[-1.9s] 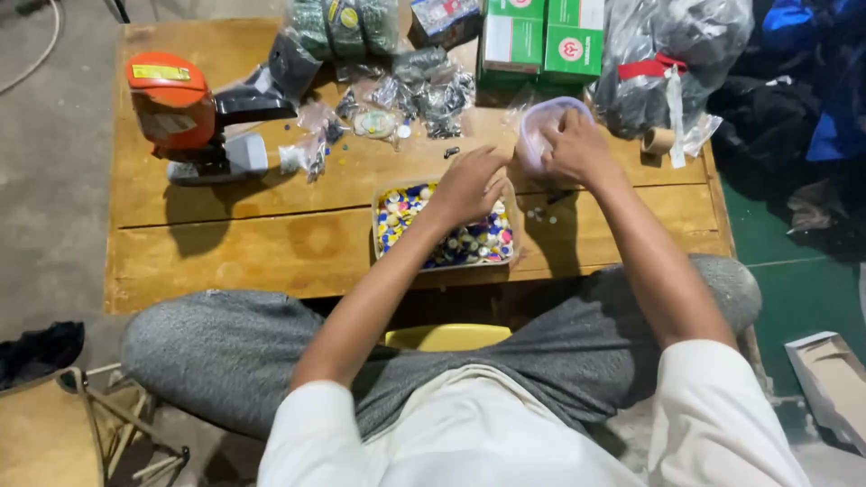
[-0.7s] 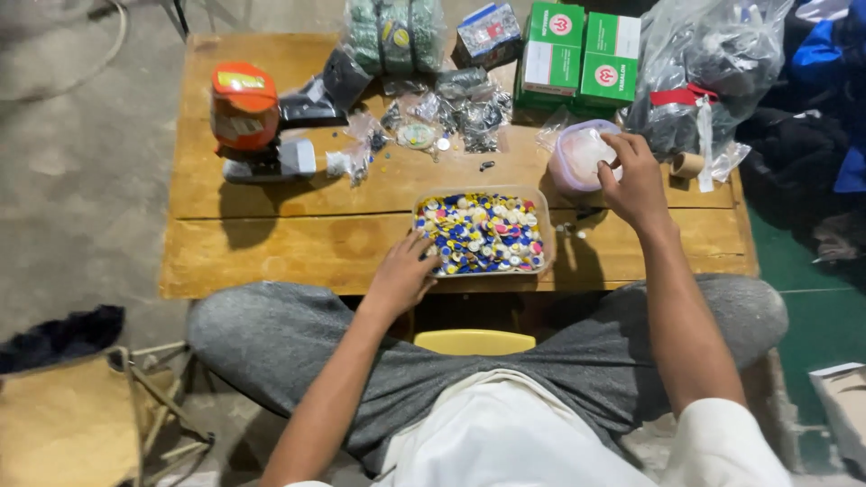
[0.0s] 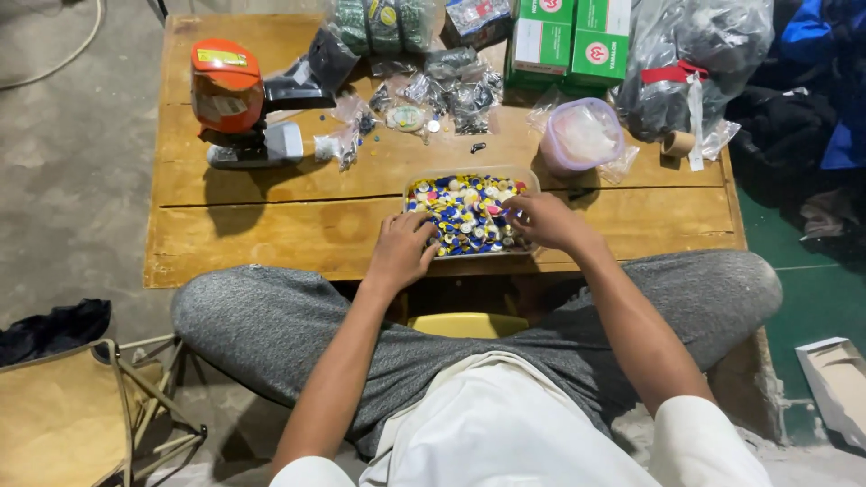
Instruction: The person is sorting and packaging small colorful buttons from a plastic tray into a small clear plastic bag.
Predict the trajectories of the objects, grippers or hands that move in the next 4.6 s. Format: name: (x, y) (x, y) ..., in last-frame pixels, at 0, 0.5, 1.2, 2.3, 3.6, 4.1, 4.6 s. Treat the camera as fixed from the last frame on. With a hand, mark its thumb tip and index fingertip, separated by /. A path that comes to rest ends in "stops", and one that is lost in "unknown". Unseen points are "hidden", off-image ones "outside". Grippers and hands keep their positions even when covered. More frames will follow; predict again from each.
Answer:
small clear plastic bag: (618, 165) (618, 162) (614, 144) (460, 197) (458, 211) (461, 205) (461, 225)
left hand: (438, 249)/(433, 236) (445, 241)/(441, 234) (466, 237)/(463, 223) (440, 200)/(434, 193) (439, 210)/(422, 196) (443, 213)/(435, 191) (477, 248)/(469, 208)
right hand: (512, 223)/(504, 212) (620, 174)/(622, 176) (626, 149)/(637, 145) (483, 199)/(487, 190) (482, 203)/(489, 191) (485, 206)/(486, 200) (473, 226)/(479, 226)

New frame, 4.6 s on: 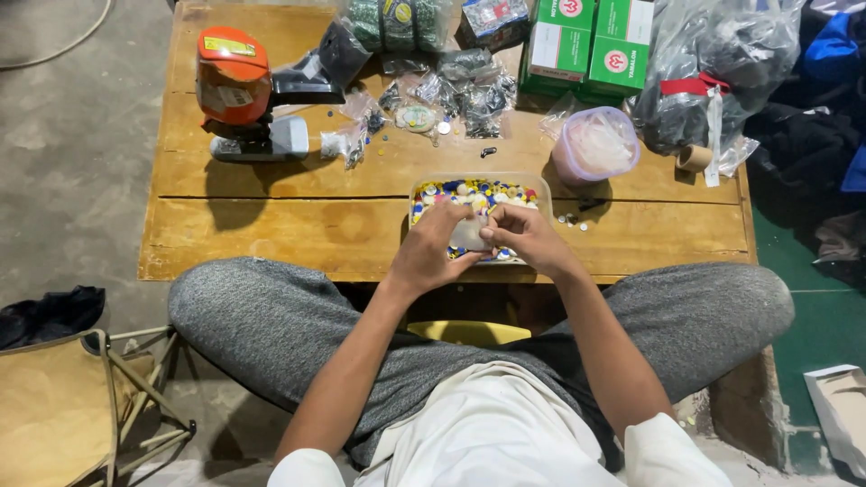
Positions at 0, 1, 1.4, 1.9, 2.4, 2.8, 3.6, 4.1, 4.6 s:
small clear plastic bag: (470, 231) (467, 234) (464, 238) (465, 234) (459, 224) (460, 232) (451, 219) (462, 227) (466, 229)
left hand: (484, 256)/(479, 214) (472, 250)/(472, 209) (473, 250)/(473, 215) (464, 250)/(463, 219) (462, 239)/(452, 196) (464, 250)/(471, 207) (471, 229)/(450, 198) (481, 242)/(467, 203) (482, 245)/(475, 210)
right hand: (482, 233)/(488, 233) (479, 231)/(476, 224) (481, 239)/(470, 225) (490, 236)/(481, 225) (484, 230)/(480, 219) (474, 236)/(465, 221) (522, 229)/(512, 222) (505, 225)/(508, 215) (488, 226)/(485, 212)

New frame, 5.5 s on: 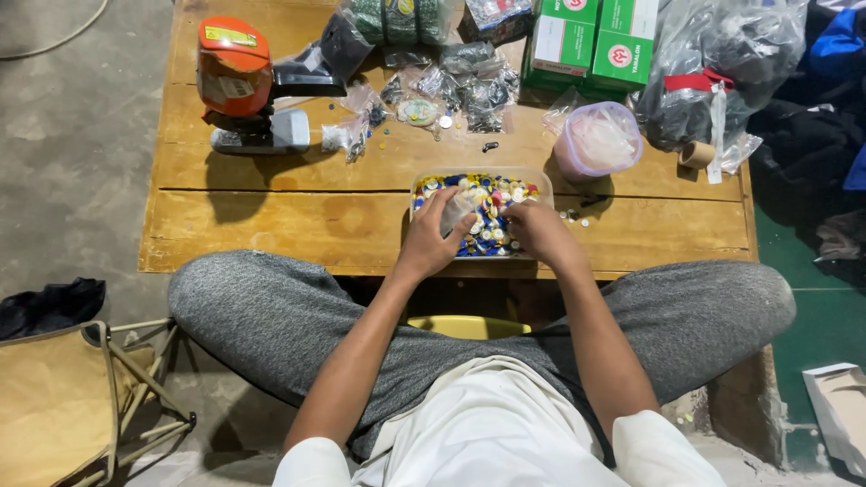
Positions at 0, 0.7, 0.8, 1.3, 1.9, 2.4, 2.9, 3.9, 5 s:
right hand: (512, 227)/(504, 218) (513, 214)/(504, 202) (514, 208)/(503, 193) (497, 207)/(496, 193) (506, 221)/(499, 210) (506, 216)/(505, 208) (507, 210)/(502, 203) (495, 205)/(495, 192) (501, 210)/(489, 194)

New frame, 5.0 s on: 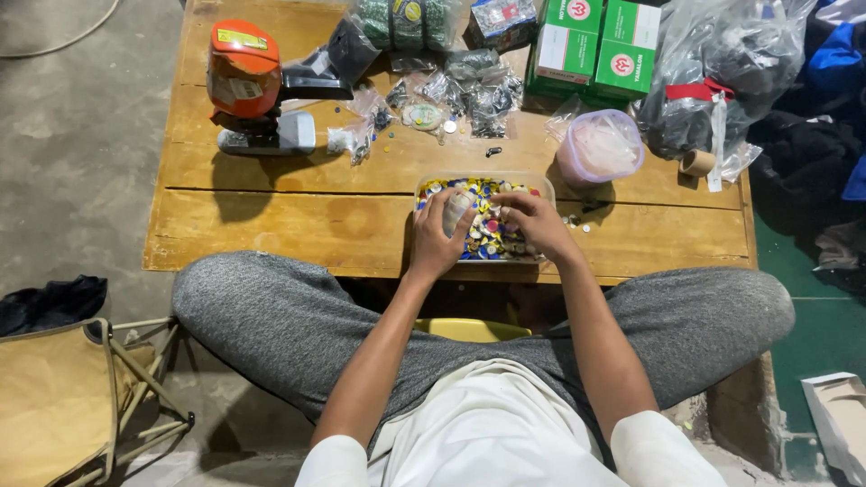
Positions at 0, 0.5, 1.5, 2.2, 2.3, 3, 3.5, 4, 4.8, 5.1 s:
small clear plastic bag: (457, 210) (457, 209) (473, 218) (472, 218) (470, 221) (468, 220) (482, 212) (473, 217) (465, 214) (462, 210)
left hand: (475, 212)/(461, 192) (474, 212)/(459, 191) (494, 229)/(480, 201) (490, 225)/(477, 203) (490, 225)/(479, 205) (487, 233)/(474, 199) (475, 234)/(477, 213) (488, 241)/(479, 186) (490, 223)/(471, 192) (481, 218)/(468, 186)
right hand: (504, 213)/(492, 197) (503, 212)/(497, 192) (504, 214)/(499, 201) (504, 214)/(501, 205) (499, 212)/(499, 202) (481, 223)/(483, 213) (506, 206)/(502, 199) (485, 217)/(485, 213) (453, 318)/(452, 322) (533, 456)/(544, 432)

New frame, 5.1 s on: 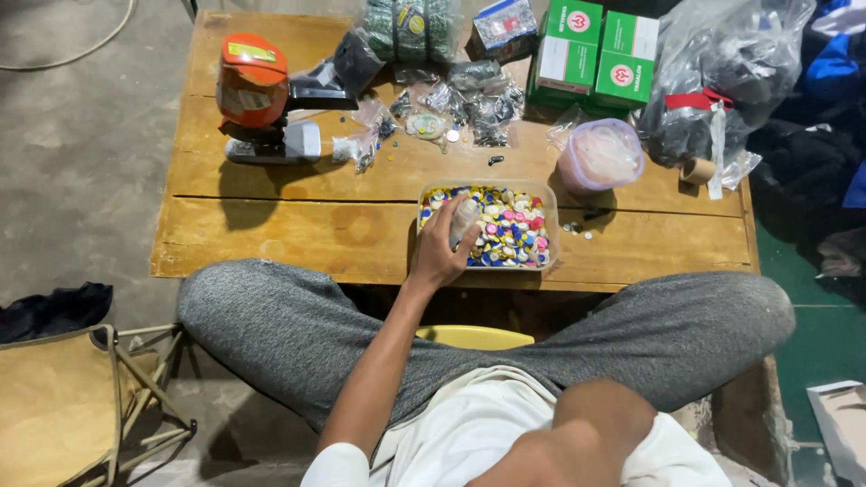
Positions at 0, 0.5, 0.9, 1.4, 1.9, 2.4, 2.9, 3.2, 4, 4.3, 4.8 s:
right hand: (537, 465)/(548, 440) (544, 454)/(566, 449) (630, 465)/(655, 474) (532, 218)/(526, 217) (514, 233)/(511, 226) (508, 214)/(511, 202) (515, 204)/(518, 197) (515, 204)/(514, 192) (510, 238)/(500, 222) (501, 234)/(494, 222) (500, 221)/(498, 206)

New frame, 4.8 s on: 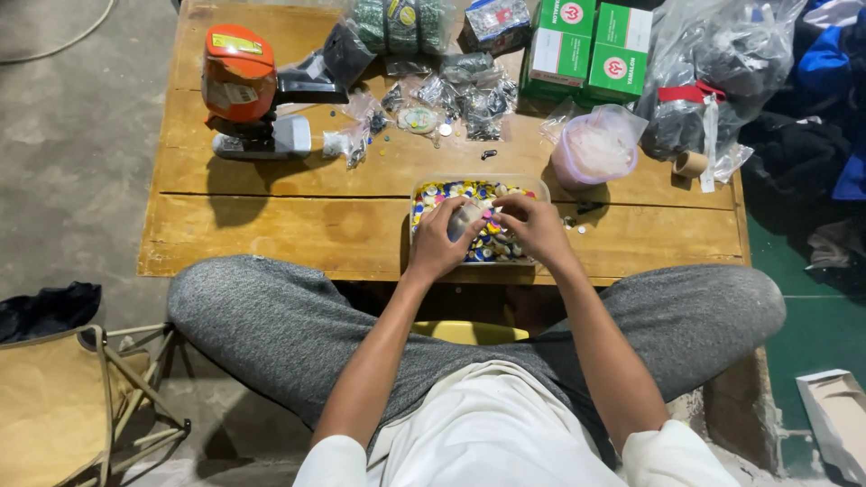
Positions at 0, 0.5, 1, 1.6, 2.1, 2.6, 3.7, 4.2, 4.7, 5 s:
left hand: (486, 225)/(469, 204) (484, 224)/(471, 206) (487, 228)/(474, 207) (489, 233)/(478, 210) (489, 234)/(479, 211) (490, 235)/(477, 209) (471, 214)/(459, 198) (473, 216)/(461, 200) (478, 217)/(464, 201) (483, 222)/(467, 202)
right hand: (493, 218)/(491, 203) (501, 216)/(498, 201) (497, 212)/(496, 196) (489, 216)/(491, 200) (487, 219)/(488, 210) (492, 216)/(492, 206) (495, 228)/(494, 221) (495, 224)/(498, 220) (501, 207)/(499, 204) (507, 203)/(501, 196)

